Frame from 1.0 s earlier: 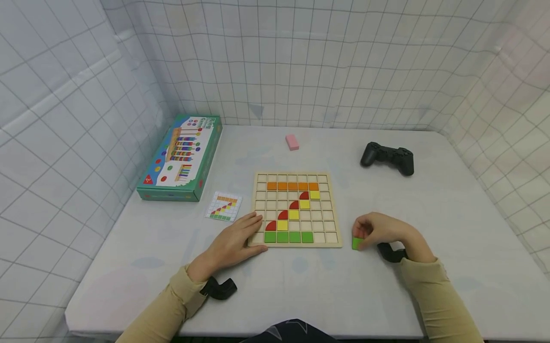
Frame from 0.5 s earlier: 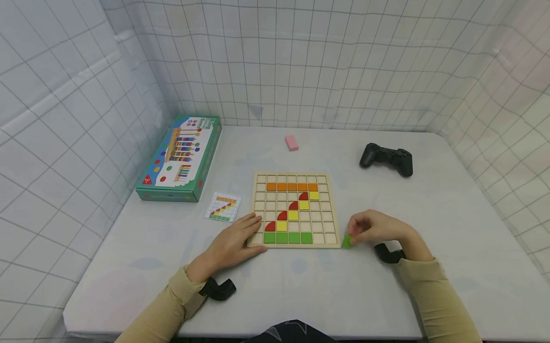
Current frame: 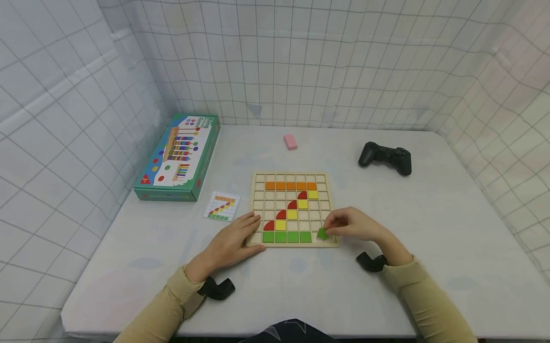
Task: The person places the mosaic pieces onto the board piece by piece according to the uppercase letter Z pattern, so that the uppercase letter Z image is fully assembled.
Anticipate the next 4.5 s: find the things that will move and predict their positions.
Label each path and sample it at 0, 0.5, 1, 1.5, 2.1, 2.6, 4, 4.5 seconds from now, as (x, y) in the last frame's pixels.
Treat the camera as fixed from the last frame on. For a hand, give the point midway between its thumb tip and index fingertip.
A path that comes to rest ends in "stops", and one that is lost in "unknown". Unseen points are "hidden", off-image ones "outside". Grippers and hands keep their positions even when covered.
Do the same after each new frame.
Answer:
right hand: (317, 231) (310, 234) (313, 235) (328, 216) (329, 187) (336, 183) stops

